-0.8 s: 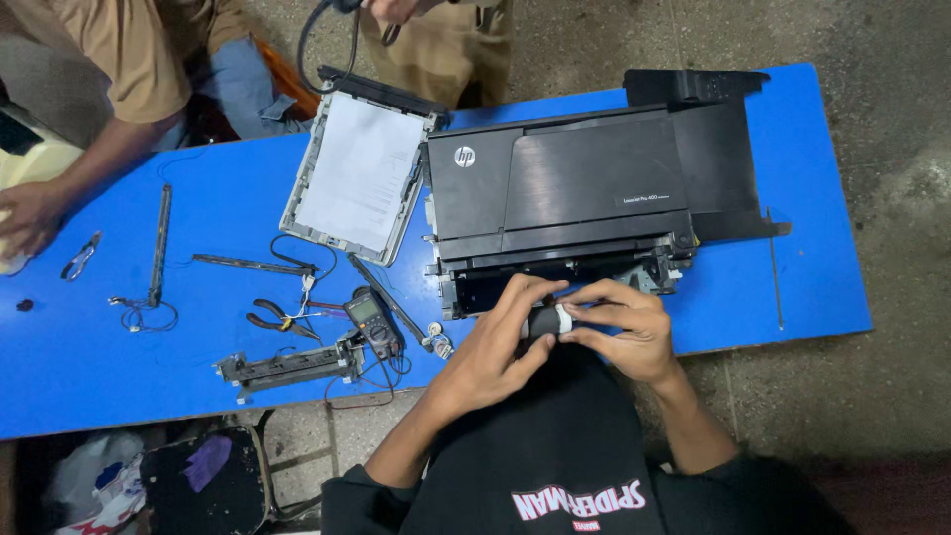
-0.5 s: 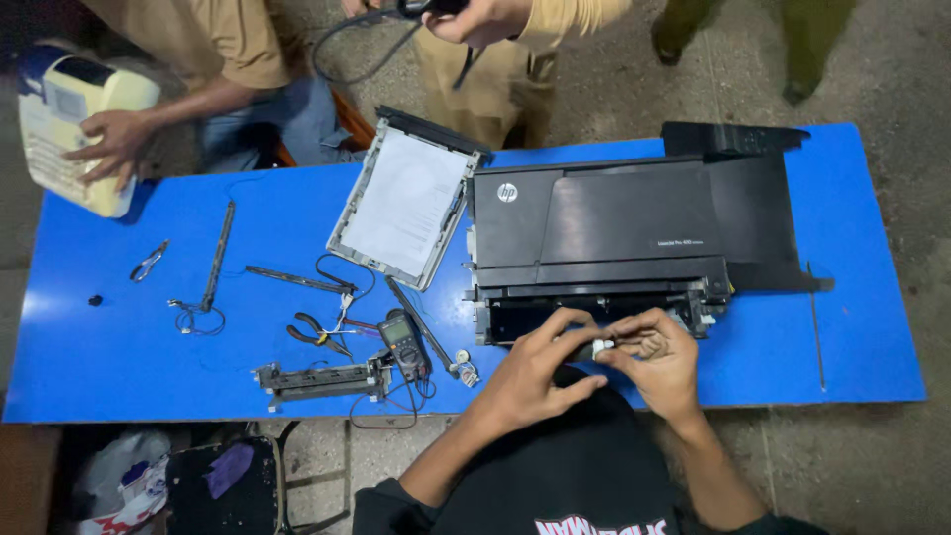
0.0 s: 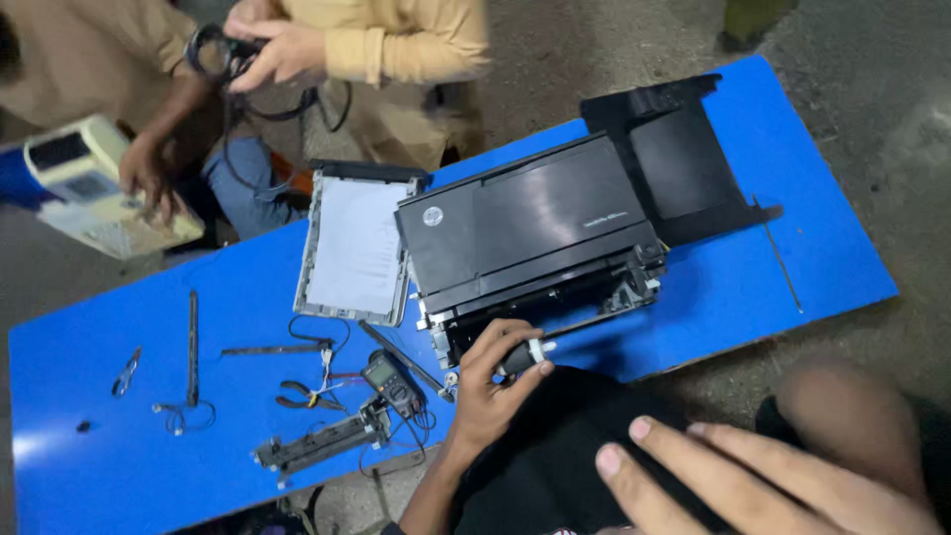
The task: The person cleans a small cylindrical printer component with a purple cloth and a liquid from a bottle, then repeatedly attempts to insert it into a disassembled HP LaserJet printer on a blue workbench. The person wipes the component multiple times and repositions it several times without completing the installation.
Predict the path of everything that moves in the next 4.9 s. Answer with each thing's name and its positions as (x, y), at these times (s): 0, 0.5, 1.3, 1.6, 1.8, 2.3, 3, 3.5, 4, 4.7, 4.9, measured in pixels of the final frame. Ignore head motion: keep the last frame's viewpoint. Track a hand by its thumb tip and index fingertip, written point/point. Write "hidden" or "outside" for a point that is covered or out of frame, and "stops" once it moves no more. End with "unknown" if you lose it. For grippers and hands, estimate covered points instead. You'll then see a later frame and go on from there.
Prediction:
black pickup roller with white ends: (520, 357) (527, 351) (525, 354) (514, 350) (516, 336) (547, 333) (551, 307) (538, 310) (532, 306) stops
left hand: (548, 367)/(538, 335) (554, 363)/(543, 332) (555, 361)/(544, 333) (545, 349)/(534, 317) (544, 343)/(532, 315) (540, 347)/(535, 308) (540, 330)/(538, 305) (534, 331)/(538, 306) (532, 331)/(522, 307) (526, 333)/(498, 309) (523, 334)/(500, 310)
right hand: (657, 517)/(597, 483) (706, 525)/(663, 482) (572, 499)/(559, 476) (592, 413)/(551, 354) (560, 340)/(534, 297) (578, 348)/(574, 330) (579, 321)/(579, 307) (567, 319)/(566, 306) (564, 310)/(558, 298) (559, 298)/(561, 295) (557, 297)/(561, 294)

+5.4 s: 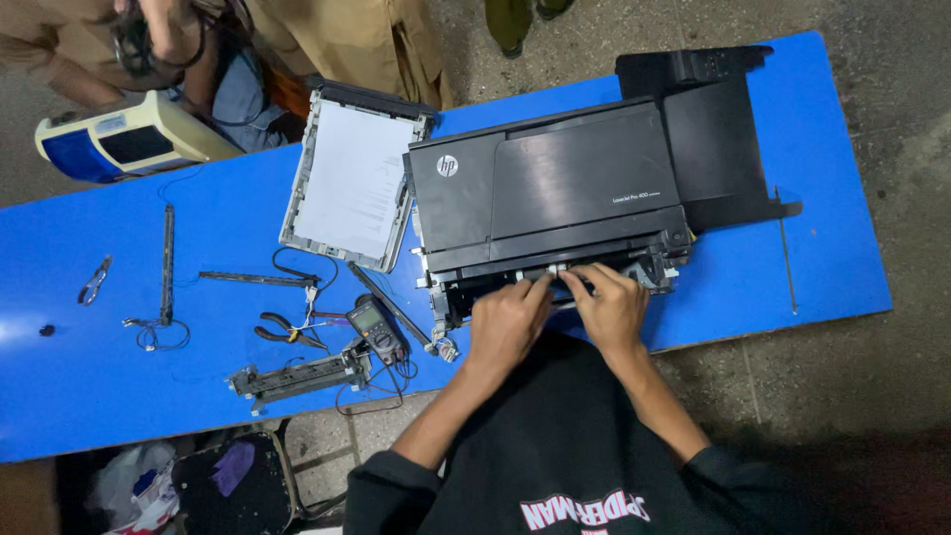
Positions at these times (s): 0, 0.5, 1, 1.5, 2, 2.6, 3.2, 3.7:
left hand: (549, 300)/(548, 276) (545, 286)/(556, 265) (554, 285)/(551, 264) (550, 288)/(551, 267) (548, 287)/(549, 266) (554, 287)/(554, 264) (563, 282)/(556, 282) (563, 281)/(555, 284)

